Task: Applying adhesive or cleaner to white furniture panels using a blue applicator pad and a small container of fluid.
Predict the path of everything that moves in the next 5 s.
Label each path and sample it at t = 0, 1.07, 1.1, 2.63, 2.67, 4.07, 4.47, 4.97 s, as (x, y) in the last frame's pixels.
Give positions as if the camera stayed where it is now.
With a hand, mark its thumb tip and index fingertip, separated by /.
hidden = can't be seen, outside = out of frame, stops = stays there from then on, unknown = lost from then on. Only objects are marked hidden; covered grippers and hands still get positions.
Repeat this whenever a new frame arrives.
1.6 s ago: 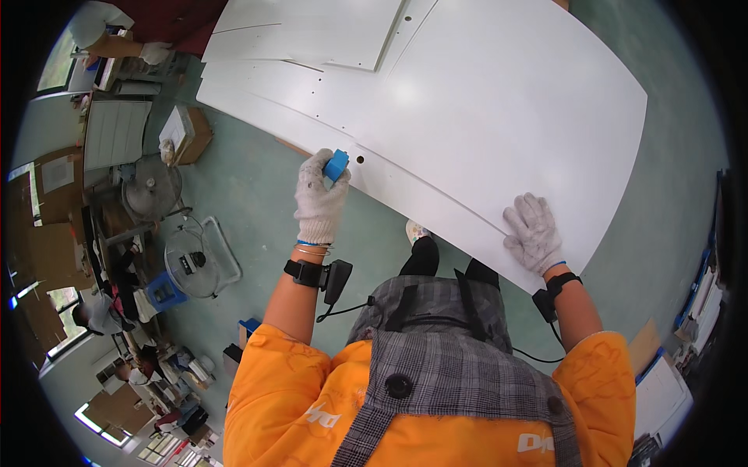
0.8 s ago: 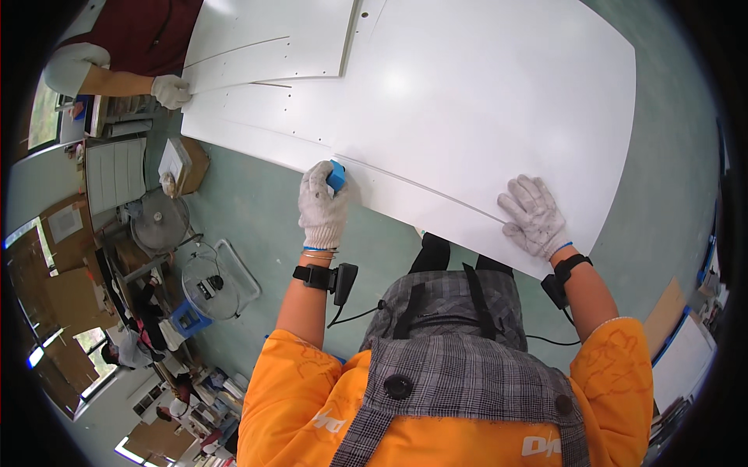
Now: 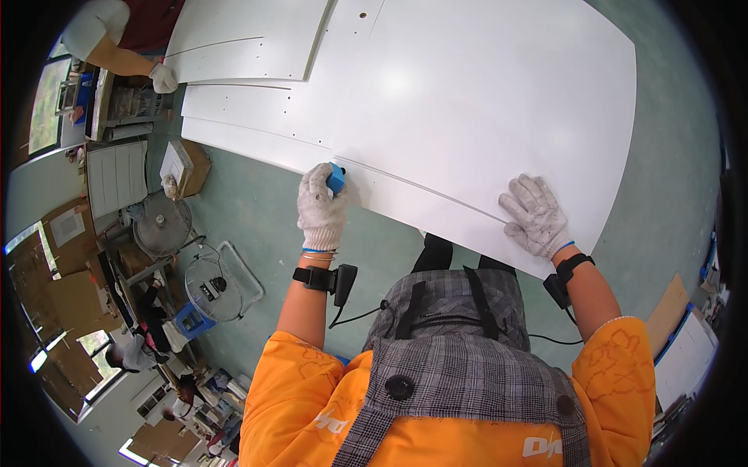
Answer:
blue applicator pad: (335, 179) (335, 177) (334, 177) (315, 168) (312, 170) (316, 155) stops
left hand: (339, 187)/(329, 168) (339, 184)/(328, 167) (339, 184)/(328, 167) (313, 169)/(309, 170) (308, 171)/(308, 174) (317, 155)/(303, 150) stops

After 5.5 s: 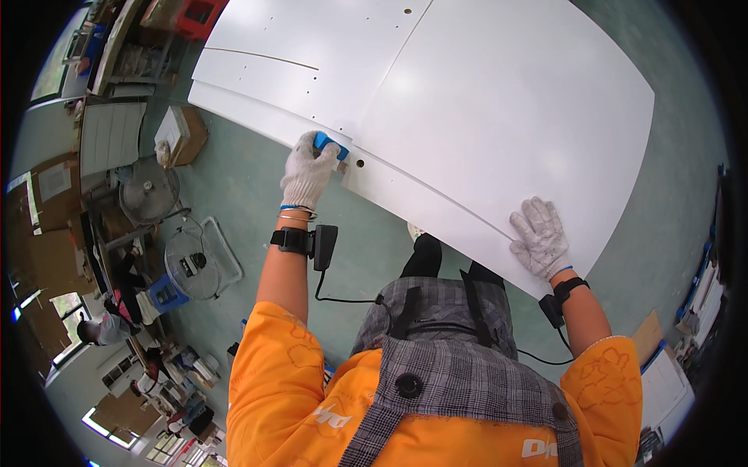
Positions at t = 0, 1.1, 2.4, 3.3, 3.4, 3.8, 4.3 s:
blue applicator pad: (331, 146) (306, 168) (511, 144) (502, 96) (501, 90) (546, 86) (572, 79)
left hand: (335, 146)/(320, 138) (293, 172)/(302, 169) (502, 139)/(505, 155) (521, 90)/(515, 93) (514, 87)/(514, 86) (541, 85)/(543, 97) (568, 80)/(573, 89)
right hand: (515, 246)/(513, 216) (506, 236)/(504, 204) (556, 366)/(552, 365) (638, 281)/(630, 280) (641, 268)/(633, 267) (642, 245)/(637, 248) (671, 173)/(672, 180)

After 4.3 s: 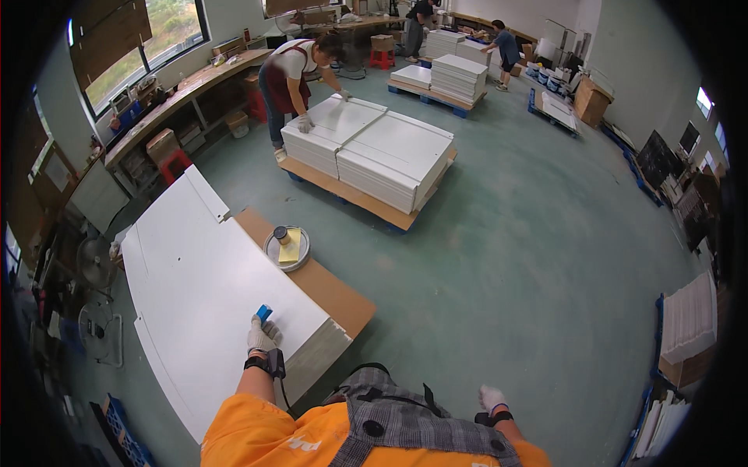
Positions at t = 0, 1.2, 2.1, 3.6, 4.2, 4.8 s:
blue applicator pad: (264, 313) (367, 186) (400, 178) (422, 198) (415, 204) (395, 209)
left hand: (252, 313)/(265, 321) (354, 189)/(375, 199) (325, 255)/(302, 262) (299, 309)/(277, 321) (287, 309)/(277, 318) (279, 306)/(258, 315)
right hand: (480, 388)/(479, 396) (391, 191)/(380, 192) (405, 187)/(406, 192) (428, 208)/(431, 207) (420, 212)/(424, 211) (401, 217)/(405, 216)

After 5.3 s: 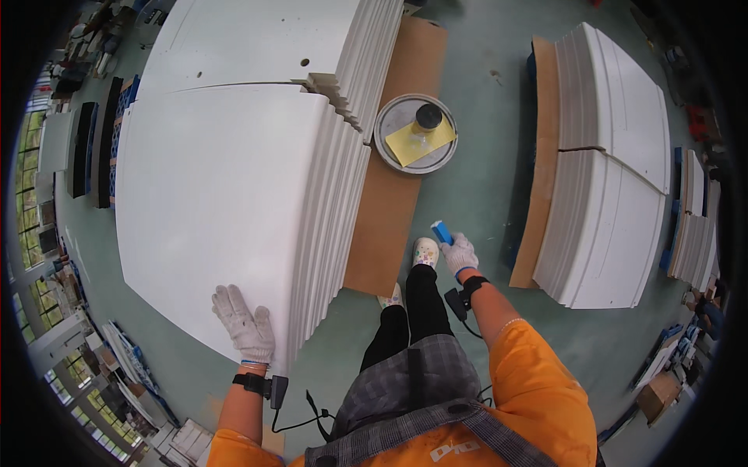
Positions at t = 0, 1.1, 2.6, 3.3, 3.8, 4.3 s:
blue applicator pad: (443, 233) (414, 164) stops
large white furniture panel: (205, 204) (205, 204) (206, 218) (202, 215) (173, 248) (72, 274)
left hand: (263, 307)/(229, 286) (247, 333)/(215, 313) (286, 365)/(272, 338) (262, 359)/(265, 341) (233, 372)/(215, 355) (94, 373)/(67, 369)
right hand: (444, 244)/(454, 235) (411, 191)/(426, 180) (307, 285)/(314, 280) (318, 255)/(324, 266) (254, 299)/(275, 280) unknown

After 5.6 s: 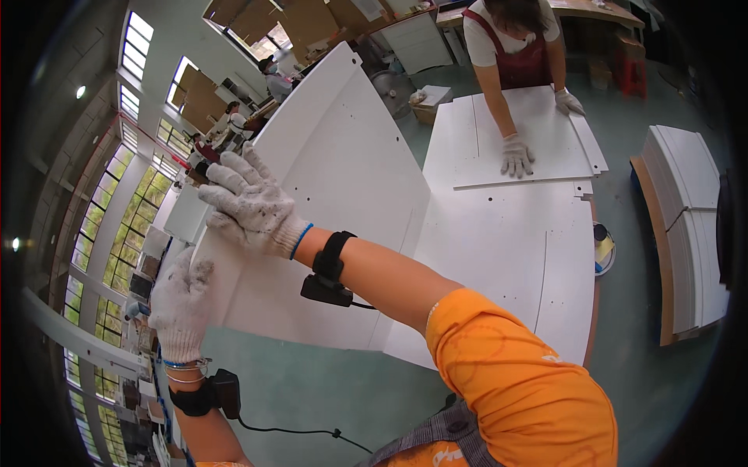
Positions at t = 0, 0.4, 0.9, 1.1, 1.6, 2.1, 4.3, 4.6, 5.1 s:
large white furniture panel: (321, 204) (326, 227) (330, 230) (323, 233) (321, 234) (330, 239) (525, 377) (533, 364) (520, 349)
left hand: (204, 261)/(193, 250) (195, 258)/(184, 249) (179, 258)/(168, 250) (182, 257)/(174, 251) (188, 249)/(181, 244) (195, 255)/(184, 244) (425, 401)/(432, 393) (433, 422)/(438, 416) (433, 431)/(435, 426)
right hand: (215, 221)/(206, 191) (309, 195)/(327, 164) (372, 309)/(385, 309) (369, 346)/(373, 359) (410, 351)/(421, 359) (434, 313)/(446, 324) (584, 428)/(579, 417) (568, 422)/(563, 417) (568, 419)/(562, 427)

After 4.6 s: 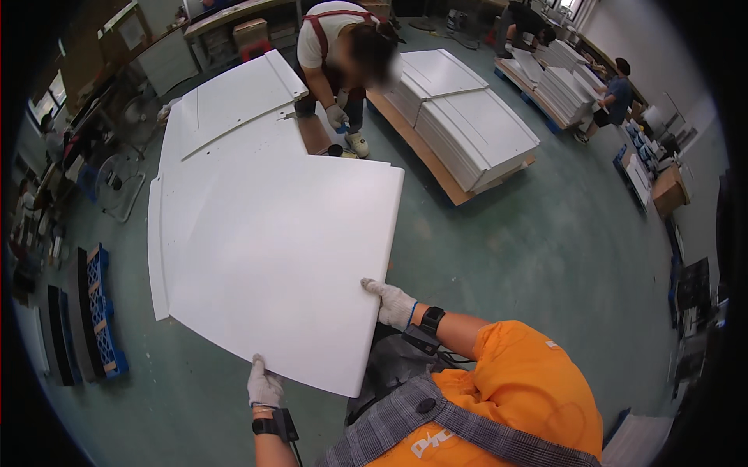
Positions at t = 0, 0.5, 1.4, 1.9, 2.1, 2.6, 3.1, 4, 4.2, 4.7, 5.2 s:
large white furniture panel: (292, 251) (283, 252) (287, 263) (369, 239) (422, 225) (529, 191) (554, 184) (535, 153) (530, 152) (511, 148) (487, 142)
left hand: (255, 355)/(259, 351) (272, 371)/(274, 367) (274, 381)/(284, 375) (267, 359)/(275, 352) (289, 325)/(291, 318) unknown
right hand: (367, 280)/(361, 281) (368, 280)/(375, 292) (371, 183)/(382, 196) (488, 226)/(484, 237) (531, 243)/(519, 251) (581, 266)/(567, 272) (586, 280)/(570, 288) (572, 223)/(560, 238) (570, 215)/(559, 226) (558, 205)/(548, 206) (523, 195)/(515, 195)

